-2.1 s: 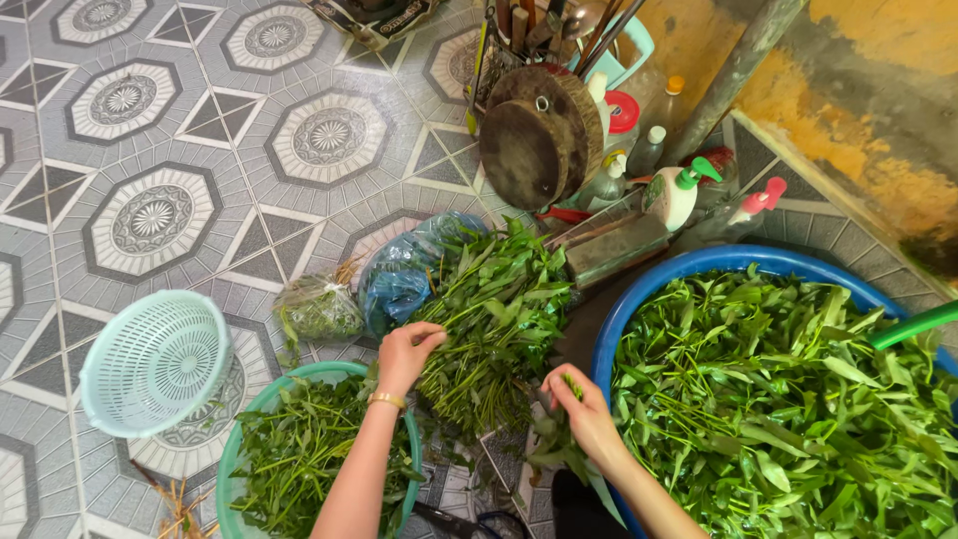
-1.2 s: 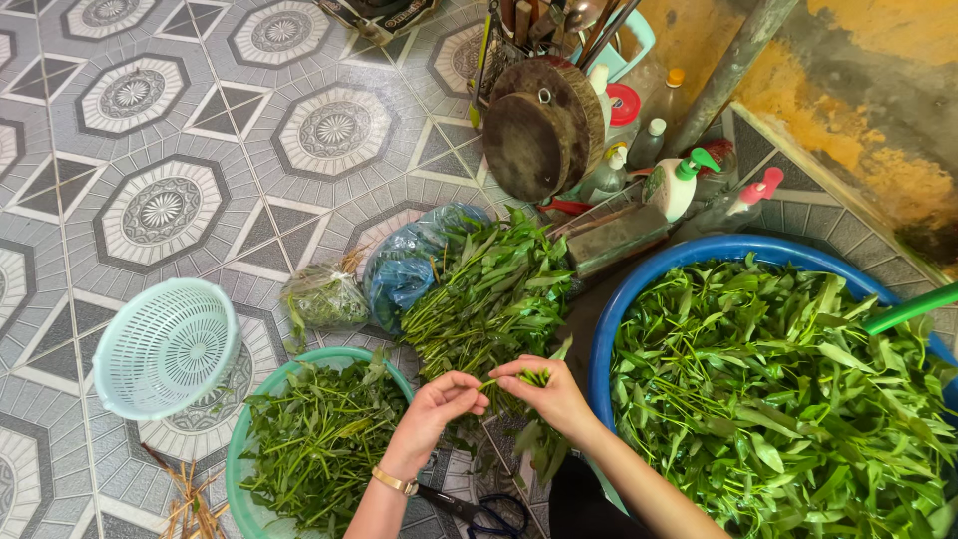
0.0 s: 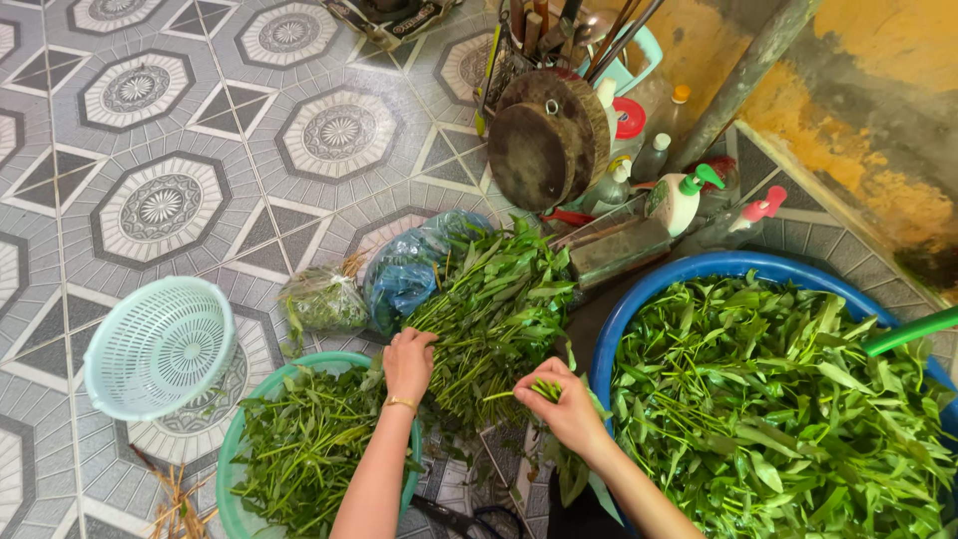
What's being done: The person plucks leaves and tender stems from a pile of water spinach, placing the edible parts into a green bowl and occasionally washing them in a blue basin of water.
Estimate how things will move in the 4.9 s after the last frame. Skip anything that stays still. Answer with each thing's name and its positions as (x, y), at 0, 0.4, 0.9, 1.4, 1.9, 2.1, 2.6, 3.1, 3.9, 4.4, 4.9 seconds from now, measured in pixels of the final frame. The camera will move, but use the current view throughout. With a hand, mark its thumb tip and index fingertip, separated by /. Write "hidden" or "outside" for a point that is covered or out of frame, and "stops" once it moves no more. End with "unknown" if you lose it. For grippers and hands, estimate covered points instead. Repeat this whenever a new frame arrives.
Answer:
handful of leafy water spinach tips: (560, 419) (566, 412) (554, 387) (547, 401) (556, 383) (559, 383) (546, 398) (549, 404) (569, 377) (610, 366) (593, 388)
left hand: (428, 348)/(434, 338) (447, 354)/(441, 348) (459, 403)/(458, 398) (369, 435)/(380, 401) (439, 393)/(441, 386) (453, 397)/(453, 390) (413, 411)/(413, 401) (456, 367)/(458, 359) (460, 382)/(461, 373) (445, 379)/(446, 371) (460, 385)/(468, 383)
right hand: (519, 394)/(520, 391) (535, 382)/(534, 383) (494, 411)/(467, 386) (514, 364)/(509, 363) (514, 365)/(514, 361) (486, 401)/(473, 374) (519, 350)/(511, 348) (529, 352)/(521, 348) (494, 392)/(481, 370) (599, 319)/(591, 323) (525, 414)/(494, 375)

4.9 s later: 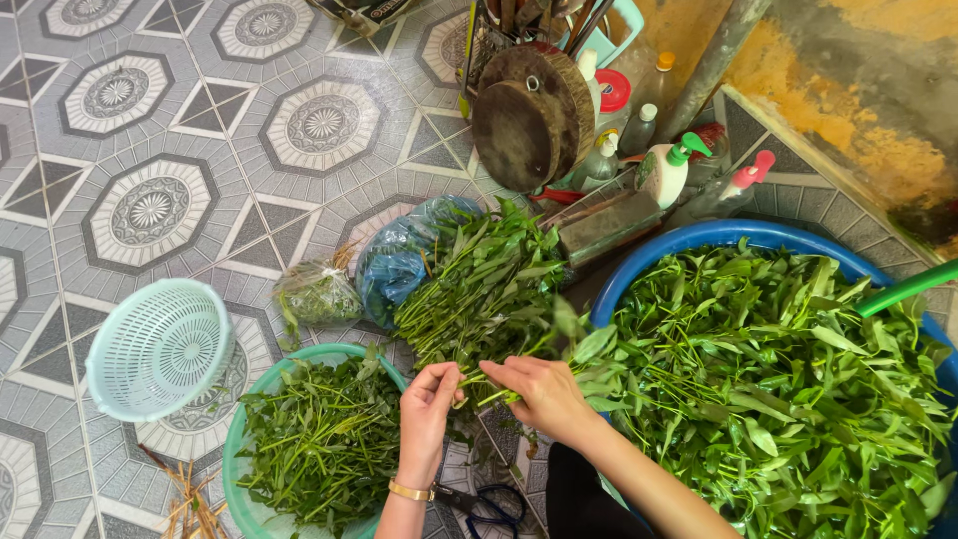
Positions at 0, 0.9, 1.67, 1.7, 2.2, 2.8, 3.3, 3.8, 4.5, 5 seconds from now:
handful of leafy water spinach tips: hidden hidden hidden hidden hidden (496, 397) (520, 382) (539, 393) (517, 388) (520, 405)
left hand: (453, 374)/(461, 371) (340, 420)/(301, 387) (363, 405)/(335, 374) (368, 401)/(344, 374) (426, 381)/(429, 374) (476, 418)/(462, 418) (372, 432)/(362, 402) (451, 370)/(446, 369) (458, 405)/(460, 404) (408, 345)/(403, 339)
right hand: (518, 399)/(486, 362) (739, 301)/(734, 293) (680, 393)/(664, 347) (682, 395)/(668, 348) (724, 335)/(720, 325) (491, 402)/(482, 391) (510, 358)/(505, 360) (539, 341)/(525, 344) (484, 394)/(479, 386) (509, 363)/(509, 369)

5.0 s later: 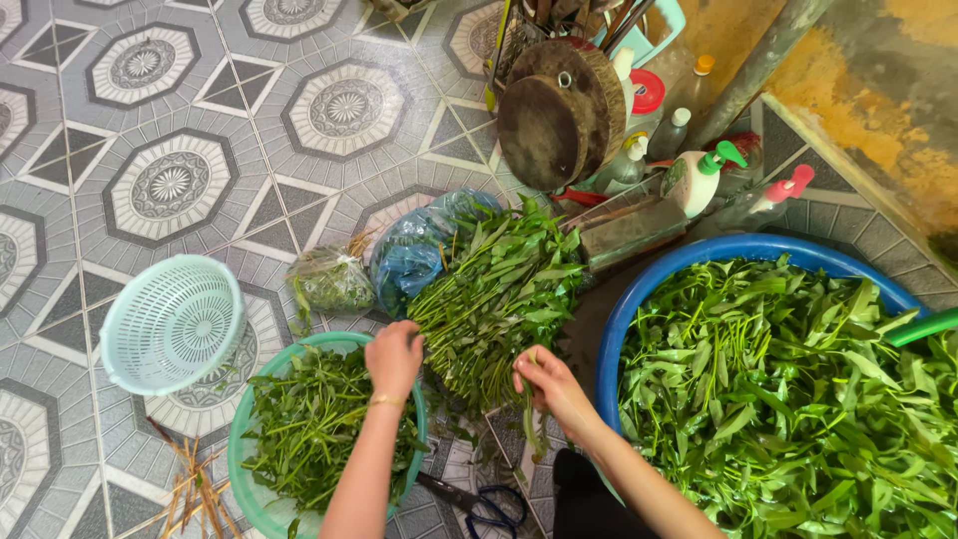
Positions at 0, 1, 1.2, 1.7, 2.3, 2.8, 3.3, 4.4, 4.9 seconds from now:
handful of leafy water spinach tips: (531, 407) (517, 371) (513, 374) (548, 376) (577, 374) (555, 381) (552, 373) (546, 387) (559, 361)
left hand: (420, 338)/(416, 331) (428, 407)/(432, 401) (432, 411)/(438, 410) (414, 426)/(419, 420) (429, 381)/(430, 360) (437, 388)/(428, 378) (459, 405)/(453, 395) (494, 374)/(473, 320) (494, 373)/(492, 365)
right hand: (522, 363)/(521, 369) (490, 365)/(483, 353) (493, 375)/(474, 356) (551, 332)/(543, 336) (612, 321)/(604, 320) (559, 337)/(555, 351) (495, 395)/(478, 378) (531, 340)/(522, 344) (550, 322)/(545, 326)

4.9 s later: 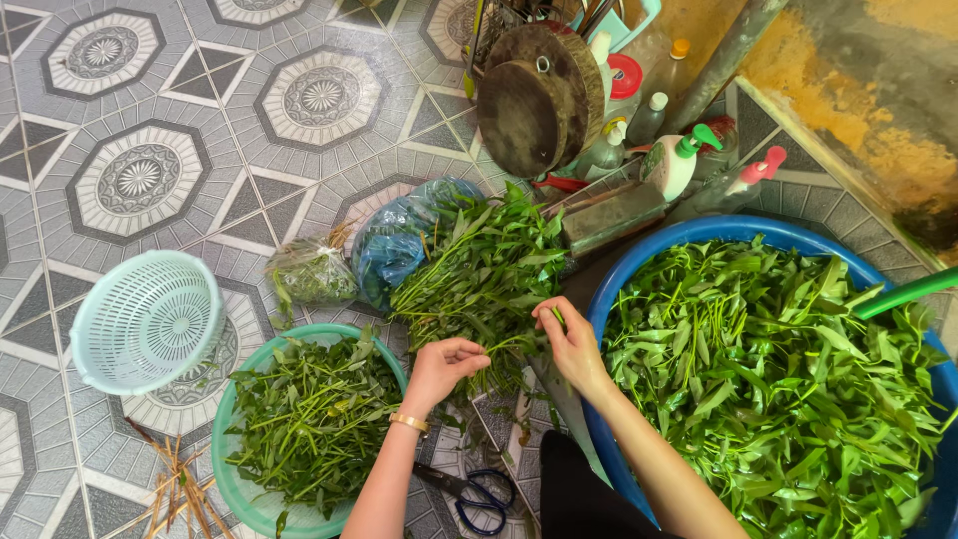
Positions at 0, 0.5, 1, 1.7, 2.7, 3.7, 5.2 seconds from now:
handful of leafy water spinach tips: (549, 347) (523, 365) (540, 365) (550, 360) (544, 396) (549, 352) (560, 364)
left hand: (485, 361)/(482, 353) (473, 362)/(483, 359) (443, 342)/(447, 339) (445, 353)/(446, 347) (392, 326)/(393, 318) (443, 381)/(444, 372) (454, 371)/(453, 360)
right hand: (540, 309)/(535, 313) (502, 365)/(498, 350) (522, 358)/(518, 352) (512, 351)/(508, 338) (537, 329)/(531, 335) (487, 379)/(461, 352) (500, 386)/(475, 349)

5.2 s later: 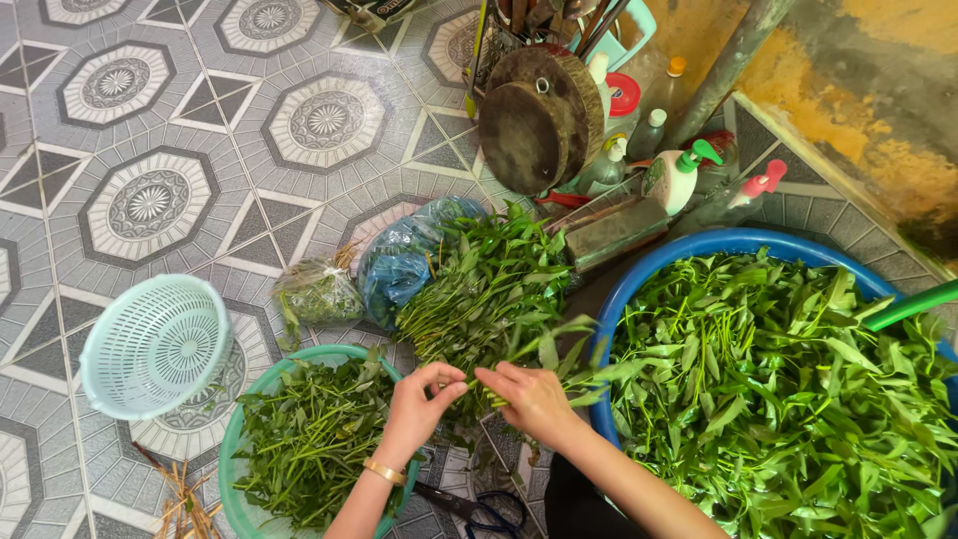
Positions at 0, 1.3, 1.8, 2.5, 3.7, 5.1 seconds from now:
handful of leafy water spinach tips: (569, 380) (558, 416) (560, 389) (556, 419) (572, 379) (558, 410)
left hand: (463, 389)/(462, 378) (425, 355)/(420, 351) (463, 412)/(460, 406) (425, 333)/(427, 332) (452, 408)/(452, 399) (467, 387)/(462, 370)
right hand: (510, 404)/(483, 367) (538, 360)/(532, 369) (490, 426)/(469, 404) (525, 373)/(516, 376) (509, 397)/(492, 366) (523, 367)/(519, 366)

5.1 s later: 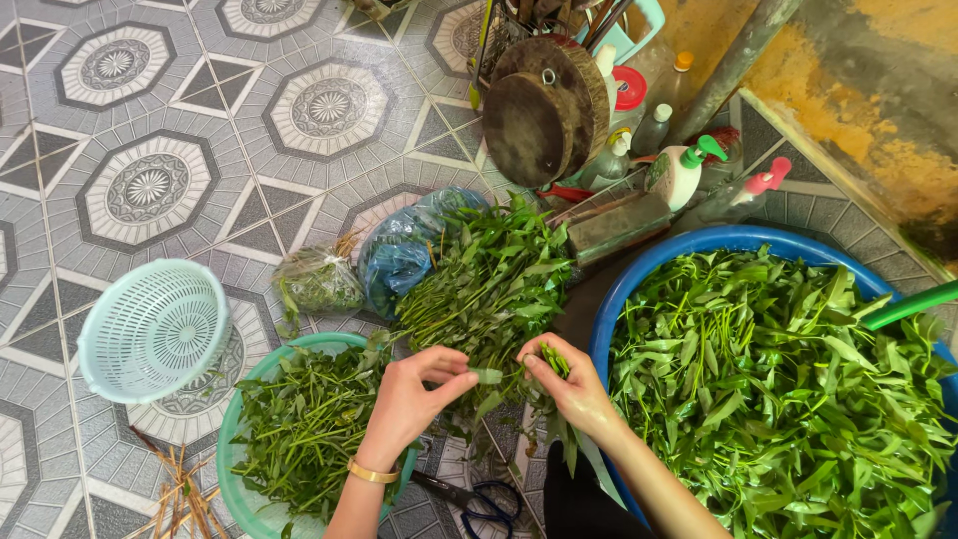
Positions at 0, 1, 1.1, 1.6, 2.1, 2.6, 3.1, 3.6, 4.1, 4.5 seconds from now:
handful of leafy water spinach tips: (560, 401) (552, 399) (551, 395) (554, 381) (560, 387) hidden hidden hidden hidden hidden
left hand: (469, 378)/(463, 361) (505, 390)/(508, 388) (494, 381)/(499, 381) (572, 398)/(560, 377) (548, 380)/(546, 374) (340, 438)/(295, 376) (346, 395)/(324, 370) (436, 388)/(432, 371) (433, 325)/(436, 320) (455, 332)/(451, 326)
right hand: (525, 358)/(521, 358) (553, 335)/(545, 334) (564, 327)/(557, 328) (559, 325)/(550, 332) (580, 318)/(572, 321) (715, 311)/(768, 301) (623, 376)/(629, 344) (643, 374)/(638, 346) (684, 336)/(678, 329) (607, 337)/(600, 336)

